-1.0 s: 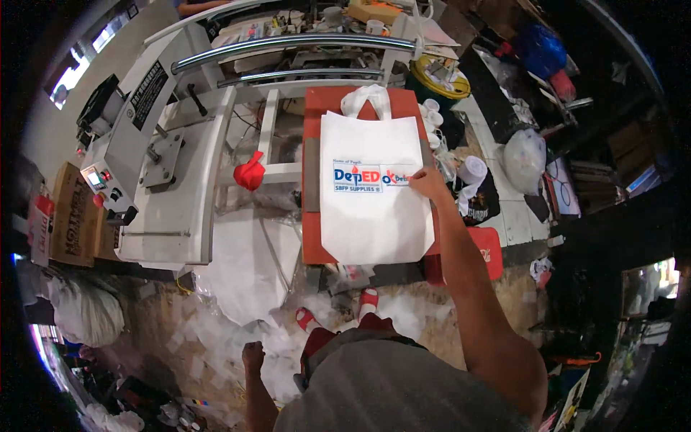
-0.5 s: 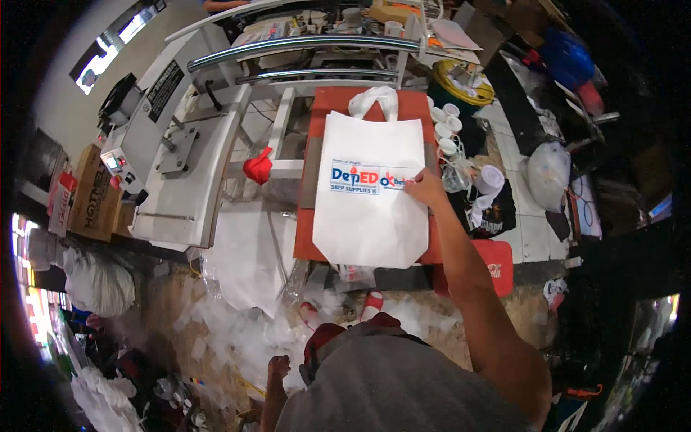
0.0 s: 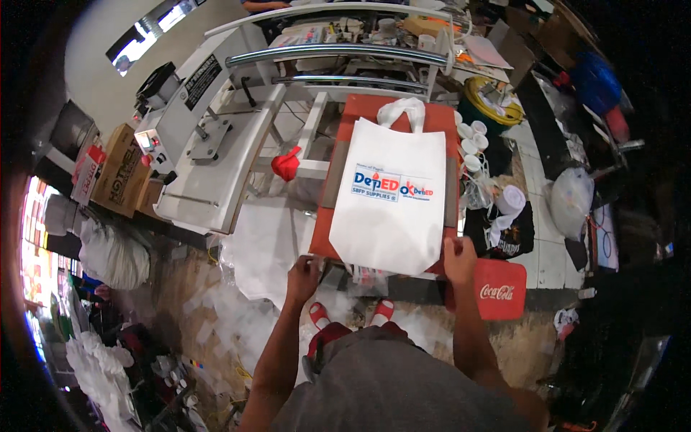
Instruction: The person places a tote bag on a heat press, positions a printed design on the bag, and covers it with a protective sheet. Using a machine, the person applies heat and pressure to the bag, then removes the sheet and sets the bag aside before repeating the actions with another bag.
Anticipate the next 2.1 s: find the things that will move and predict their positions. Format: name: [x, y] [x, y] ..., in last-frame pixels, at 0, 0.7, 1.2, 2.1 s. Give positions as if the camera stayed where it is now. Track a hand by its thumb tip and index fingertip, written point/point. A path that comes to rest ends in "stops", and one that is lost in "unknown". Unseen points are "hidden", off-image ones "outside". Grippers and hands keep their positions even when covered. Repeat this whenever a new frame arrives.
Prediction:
white tote bag with DepED print: [391, 194] [390, 193] [387, 236] hidden
left hand: [316, 264]/[314, 262] [349, 225]/[340, 215] [362, 273]/[367, 262] unknown
right hand: [446, 243]/[452, 241] [441, 275]/[443, 276] [446, 327]/[437, 321] outside

